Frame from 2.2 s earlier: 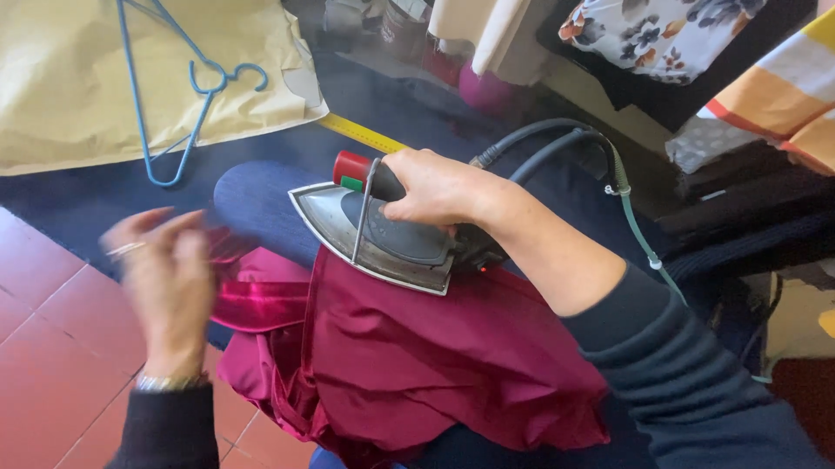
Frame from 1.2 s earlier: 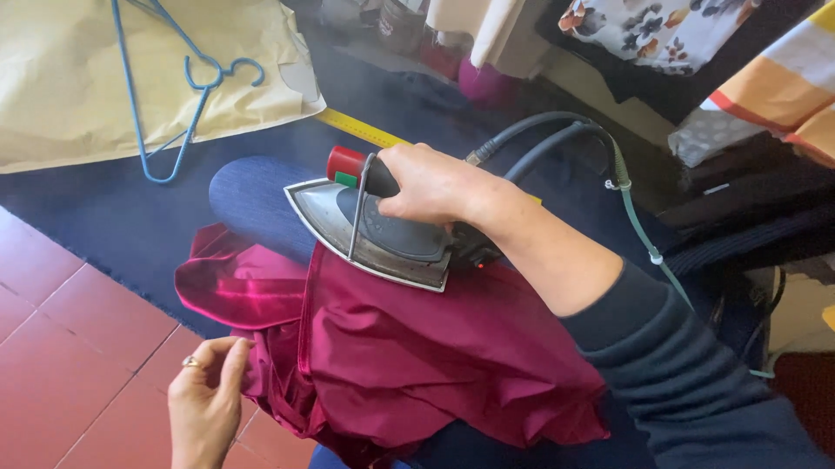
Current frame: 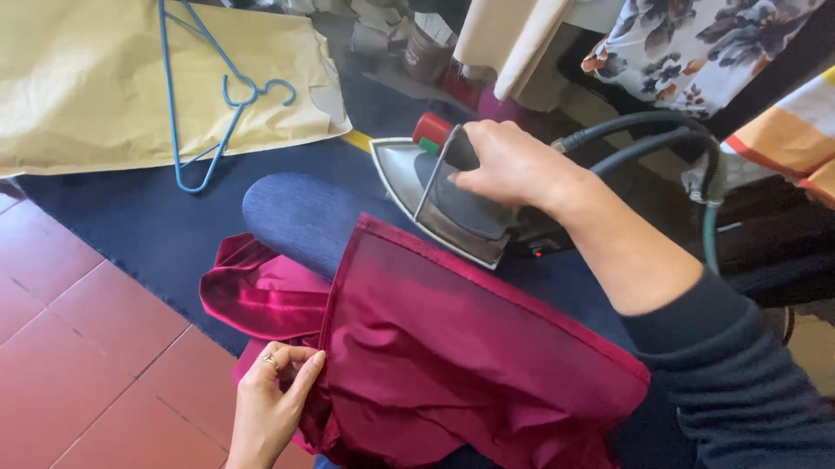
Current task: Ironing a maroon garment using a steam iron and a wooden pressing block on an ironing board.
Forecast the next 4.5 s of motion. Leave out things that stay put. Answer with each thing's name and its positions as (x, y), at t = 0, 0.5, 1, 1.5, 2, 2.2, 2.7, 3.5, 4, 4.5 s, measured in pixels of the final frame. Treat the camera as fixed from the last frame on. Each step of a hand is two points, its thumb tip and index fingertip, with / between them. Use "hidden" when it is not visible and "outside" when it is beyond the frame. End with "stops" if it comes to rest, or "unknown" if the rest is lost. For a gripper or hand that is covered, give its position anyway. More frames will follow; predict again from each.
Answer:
steam iron: (459, 198) (428, 240) (488, 253) (546, 310) (550, 310) (550, 310) (611, 333) (630, 361) (632, 355) (478, 273)
maroon garment: (424, 352) (420, 356) (433, 351) (437, 357) (436, 357) (431, 356) (428, 347) (435, 358) (431, 355) (414, 365)
left hand: (321, 358)/(322, 364) (319, 358)/(319, 362) (315, 360)/(313, 365) (316, 362)/(319, 366) (314, 361)/(316, 363) (309, 356)/(307, 357) (308, 356)/(305, 360) (310, 358)/(305, 358) (311, 361)/(309, 360) (311, 364)/(314, 365)
right hand: (452, 180)/(465, 171) (421, 220)/(428, 215) (479, 234)/(483, 217) (551, 293)/(561, 287) (551, 290)/(555, 283) (553, 289)/(553, 281) (615, 317)/(625, 312) (645, 347)/(649, 341) (646, 334)/(651, 329) (476, 247)/(488, 239)

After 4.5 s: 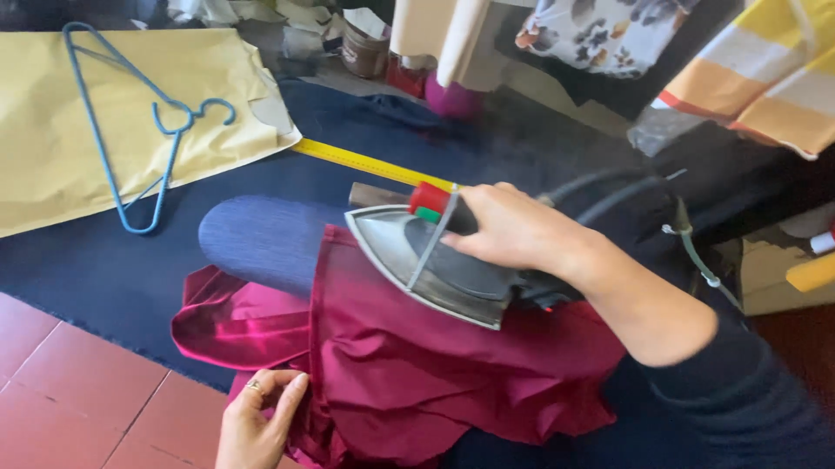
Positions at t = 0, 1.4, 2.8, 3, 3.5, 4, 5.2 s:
steam iron: (450, 263) (544, 268) (605, 330) (606, 329) (607, 330) (537, 282) (589, 336)
maroon garment: (404, 365) (403, 336) (419, 354) (420, 354) (413, 354) (417, 363) (392, 357)
wooden pressing block: (381, 197) (381, 197) (381, 197) (381, 197) (381, 197) (381, 197) (431, 218)
left hand: (303, 382)/(307, 382) (249, 384)/(256, 380) (318, 333)/(314, 326) (318, 334)/(316, 326) (322, 335)/(319, 330) (311, 341)/(310, 331) (402, 226)/(407, 201)
right hand: (444, 239)/(454, 228) (545, 253)/(551, 237) (618, 313)/(615, 301) (617, 312)/(614, 302) (620, 313)/(618, 304) (544, 266)/(534, 243) (599, 333)/(601, 320)

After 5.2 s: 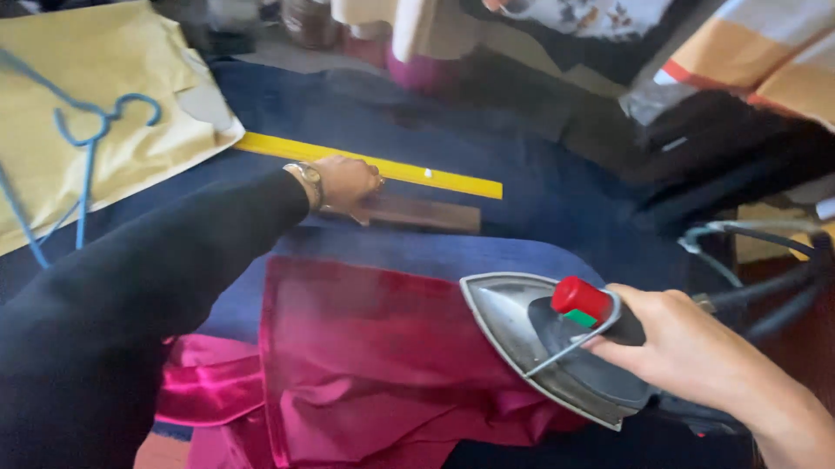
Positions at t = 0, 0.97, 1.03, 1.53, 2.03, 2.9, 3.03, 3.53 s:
steam iron: (574, 349) (383, 293) (377, 294) (527, 332) (621, 349) (649, 338) (647, 338) (674, 340)
wooden pressing block: (398, 211) (300, 239) (288, 242) (158, 279) (347, 282) (396, 282) (411, 278) (434, 283)
right hand: (585, 347)/(587, 329) (359, 271)/(379, 243) (353, 273)/(367, 243) (486, 301)/(472, 271) (599, 333)/(606, 312) (630, 317)/(636, 297) (627, 314)/(638, 296) (651, 313)/(664, 310)

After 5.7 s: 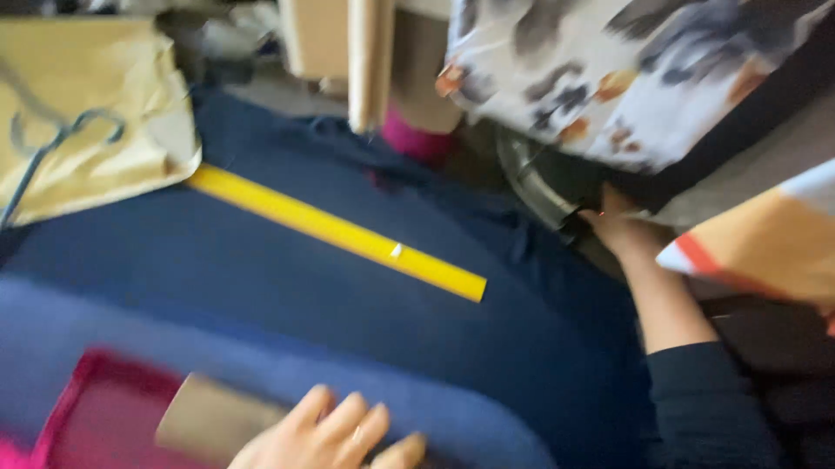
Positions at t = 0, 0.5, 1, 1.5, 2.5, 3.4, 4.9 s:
maroon garment: (104, 419) (104, 419) (104, 419) (104, 419) outside outside outside
wooden pressing block: (241, 423) outside (59, 406) (256, 451) outside outside hidden
left hand: (392, 450)/(419, 430) outside (164, 468)/(168, 356) outside/(347, 433) (127, 349)/(96, 316) outside outside
right hand: (581, 210)/(607, 188) (566, 230)/(595, 176) outside outside outside outside outside

